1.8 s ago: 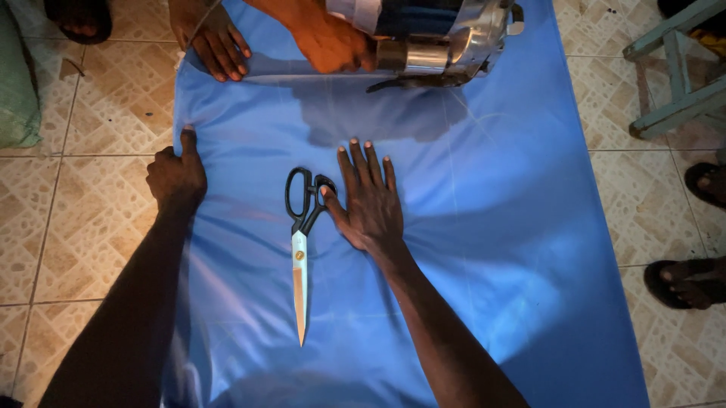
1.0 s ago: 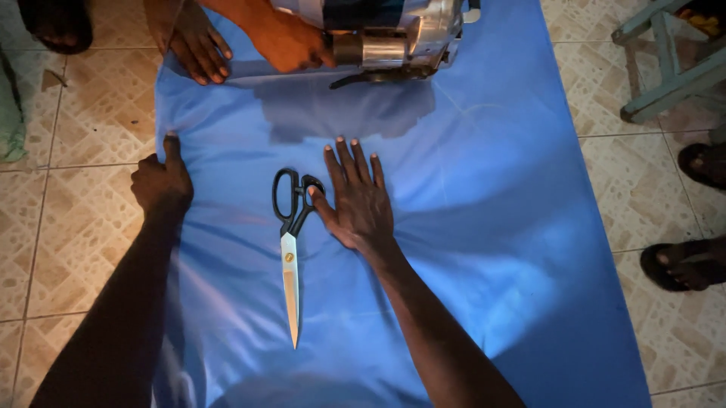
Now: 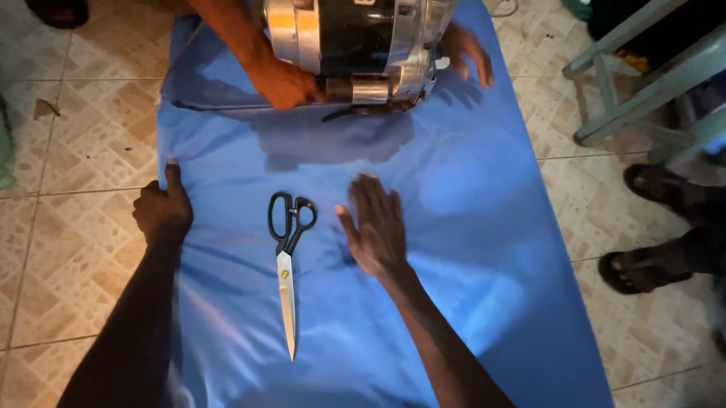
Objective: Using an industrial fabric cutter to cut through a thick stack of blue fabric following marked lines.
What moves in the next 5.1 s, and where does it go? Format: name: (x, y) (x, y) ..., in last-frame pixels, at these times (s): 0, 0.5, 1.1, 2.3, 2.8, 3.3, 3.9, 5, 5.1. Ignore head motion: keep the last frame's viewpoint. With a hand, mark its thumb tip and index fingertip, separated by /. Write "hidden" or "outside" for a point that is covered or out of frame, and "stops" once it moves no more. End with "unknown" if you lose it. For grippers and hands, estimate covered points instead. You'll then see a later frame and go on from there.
black-handled tailor scissors: (285, 270) (285, 270) (285, 270) (278, 264) (243, 346) outside outside (204, 312) (204, 312)
left hand: (168, 161)/(168, 196) (170, 173)/(161, 193) (165, 164)/(159, 193) (169, 160)/(170, 188) (177, 161)/(175, 189) (164, 161)/(169, 189) (159, 163)/(169, 189) (149, 164)/(167, 189) (157, 163)/(170, 188)
right hand: (340, 211)/(353, 183) (353, 242)/(376, 210) (353, 241)/(378, 206) (264, 289)/(287, 290) unknown

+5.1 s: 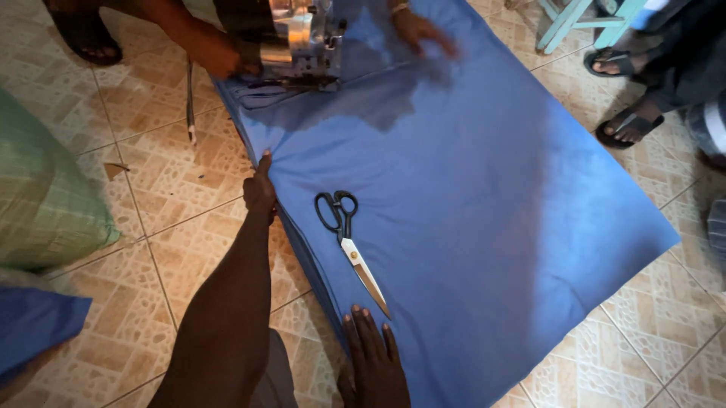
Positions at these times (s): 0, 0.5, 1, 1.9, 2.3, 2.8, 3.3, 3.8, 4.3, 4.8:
left hand: (268, 152)/(269, 180) (268, 151)/(267, 178) (263, 145)/(271, 179) (279, 154)/(274, 125) (290, 153)/(283, 141) (282, 161)/(279, 149) (284, 162)/(277, 146) (281, 166)/(271, 152) stops
right hand: (344, 375)/(347, 316) (349, 371)/(346, 316) (348, 372)/(346, 316) (346, 365)/(339, 314) (315, 297)/(307, 245) stops

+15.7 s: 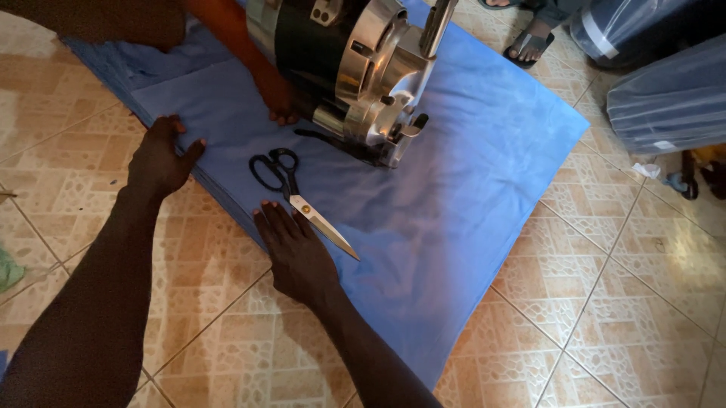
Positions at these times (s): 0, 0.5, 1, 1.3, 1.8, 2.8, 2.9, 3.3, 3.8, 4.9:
right hand: (283, 256)/(257, 214) (285, 252)/(259, 214) (296, 271)/(267, 223) (295, 269)/(268, 223) (295, 267)/(268, 222) (292, 270)/(268, 223) (295, 266)/(268, 222) (295, 267)/(269, 223) (282, 268)/(269, 223) (297, 264)/(271, 223)

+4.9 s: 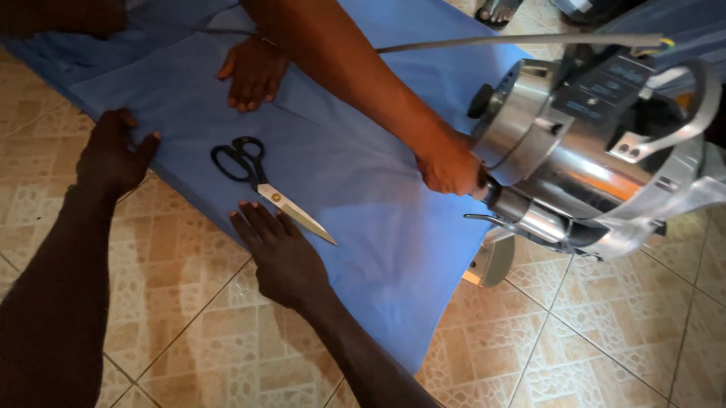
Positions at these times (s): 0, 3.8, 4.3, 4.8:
narrow stack of blue fabric: (292, 192) (303, 205) (291, 242) (265, 291)
left hand: (157, 135)/(133, 124) (155, 119)/(131, 140) (142, 180)/(150, 195) (108, 266)/(97, 298)

